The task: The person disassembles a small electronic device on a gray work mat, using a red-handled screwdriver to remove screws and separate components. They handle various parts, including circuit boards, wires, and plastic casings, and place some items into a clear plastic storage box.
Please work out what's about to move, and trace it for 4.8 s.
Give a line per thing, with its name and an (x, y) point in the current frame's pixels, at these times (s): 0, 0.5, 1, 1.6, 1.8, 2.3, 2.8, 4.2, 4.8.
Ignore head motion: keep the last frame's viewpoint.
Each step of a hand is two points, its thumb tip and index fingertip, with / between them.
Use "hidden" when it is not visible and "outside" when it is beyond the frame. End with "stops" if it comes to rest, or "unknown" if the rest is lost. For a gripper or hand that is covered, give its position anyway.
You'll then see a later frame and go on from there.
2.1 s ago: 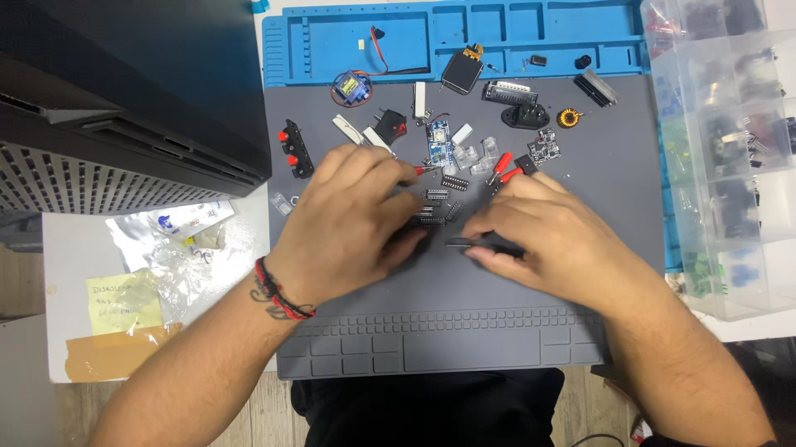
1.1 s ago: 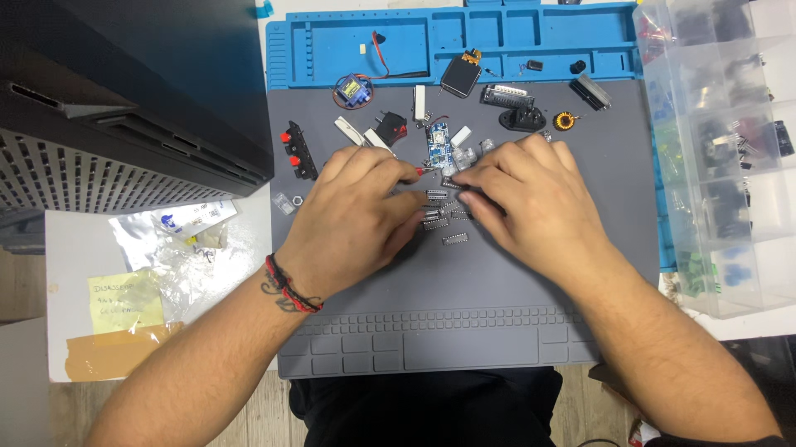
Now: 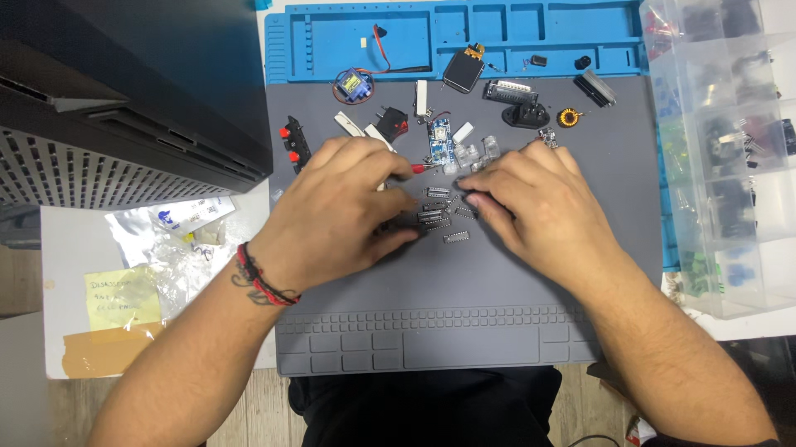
left hand: (415, 235)/(405, 207) (402, 202)/(384, 224) (412, 194)/(396, 224) (359, 175)/(349, 200) (354, 193)/(347, 193) (411, 220)/(409, 202) (419, 224)/(396, 216) (444, 230)/(410, 211) (442, 231)/(419, 214)
right hand: (469, 199)/(462, 184) (487, 186)/(477, 176) (491, 185)/(484, 176) (416, 256)/(417, 198) (412, 267)/(403, 188) (433, 233)/(437, 195) (473, 194)/(470, 177) (469, 214)/(469, 195) (462, 220)/(464, 200)

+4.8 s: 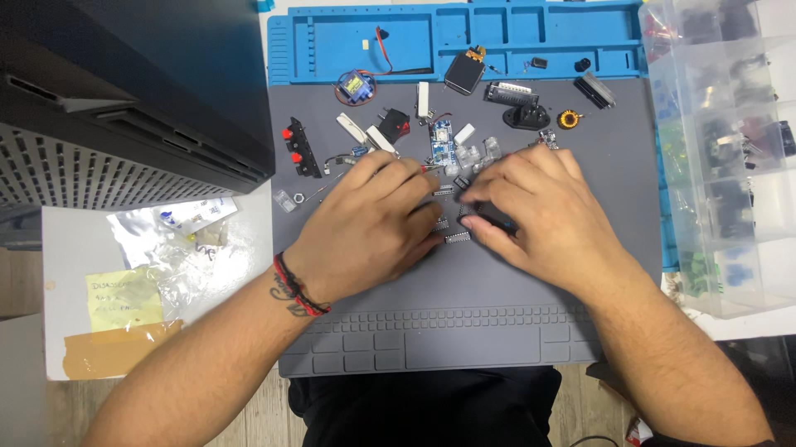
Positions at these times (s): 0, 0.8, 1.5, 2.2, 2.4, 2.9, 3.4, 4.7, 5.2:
left hand: (445, 232)/(422, 215) (416, 173)/(416, 196) (425, 195)/(399, 188) (410, 184)/(390, 187) (378, 166)/(384, 195) (373, 152)/(387, 159) (384, 155)/(396, 153) (428, 198)/(407, 214) (426, 233)/(410, 220)
right hand: (464, 221)/(466, 201) (464, 213)/(473, 200) (445, 202)/(453, 201) (440, 203)/(444, 195) (435, 200)/(438, 193) (440, 196)/(443, 189) (436, 195)/(439, 188) (450, 215)/(449, 194) (495, 209)/(487, 189)

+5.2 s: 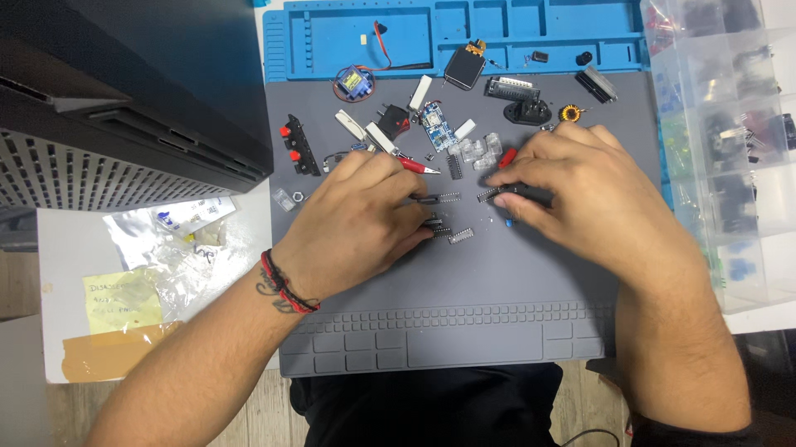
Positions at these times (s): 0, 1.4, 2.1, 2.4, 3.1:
black IC socket: (489, 194) (441, 206) (454, 186) hidden hidden
left hand: (429, 230)/(413, 217) (433, 210)/(441, 203) (437, 208)/(442, 188) (448, 231)/(447, 207) (420, 204)/(419, 187)
right hand: (499, 205)/(490, 185) (448, 203)/(453, 202) (463, 187)/(475, 185) (608, 181)/(627, 194) outside

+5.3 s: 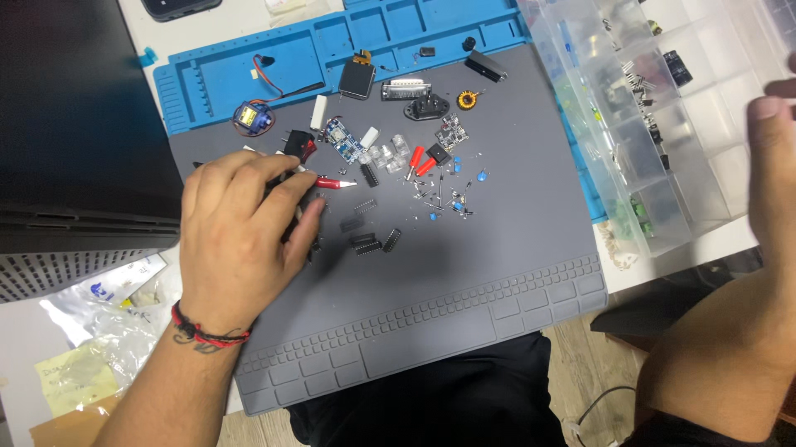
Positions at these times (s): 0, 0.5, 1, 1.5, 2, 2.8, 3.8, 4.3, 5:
black IC socket: (368, 175) (368, 175) (366, 176) (363, 202) (356, 212) (358, 204) (376, 177) hidden hidden
left hand: (318, 196)/(309, 178) (314, 196)/(302, 177) (319, 199)/(307, 181) (351, 218)/(343, 205) (347, 217)/(344, 210) (336, 209)/(342, 206) (355, 216)/(332, 172) (371, 258)/(367, 241) (320, 227)/(340, 186)

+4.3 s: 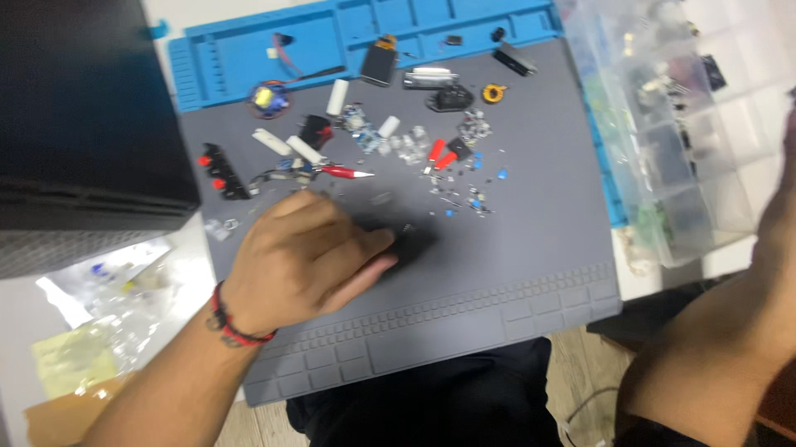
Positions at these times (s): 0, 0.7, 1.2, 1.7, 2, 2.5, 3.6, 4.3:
left hand: (389, 256)/(384, 237) (334, 219)/(358, 177) (358, 225)/(348, 217) (377, 215)/(360, 194) (376, 215)/(365, 204) (371, 211)/(361, 209) (368, 210)/(361, 191) (357, 201)/(353, 185)

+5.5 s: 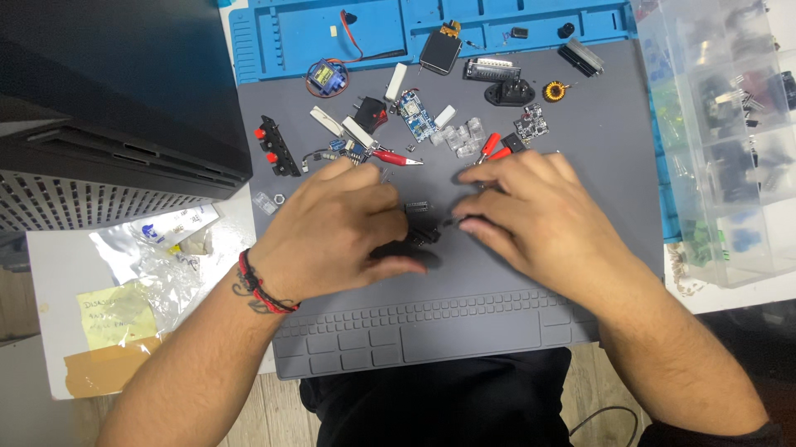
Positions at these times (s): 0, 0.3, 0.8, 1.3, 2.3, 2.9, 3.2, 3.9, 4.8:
black IC socket: (446, 223) (612, 192) outside hidden hidden hidden hidden hidden hidden
black IC socket: (425, 236) (429, 238) (421, 239) (404, 185) (458, 174) (435, 199) (435, 202) (455, 164) outside
left hand: (428, 269)/(385, 241) (426, 246)/(417, 225) (427, 244)/(414, 233) (404, 191)/(397, 181) (411, 203)/(423, 194) (425, 201)/(420, 195) (424, 200)/(426, 198) (419, 226)/(409, 233) (360, 158)/(369, 124)
right hand: (462, 228)/(459, 211) (618, 163)/(626, 152) outside (703, 155)/(746, 132) (460, 184)/(464, 170) (431, 221)/(438, 193) (431, 213)/(437, 197) (459, 174)/(462, 159) outside

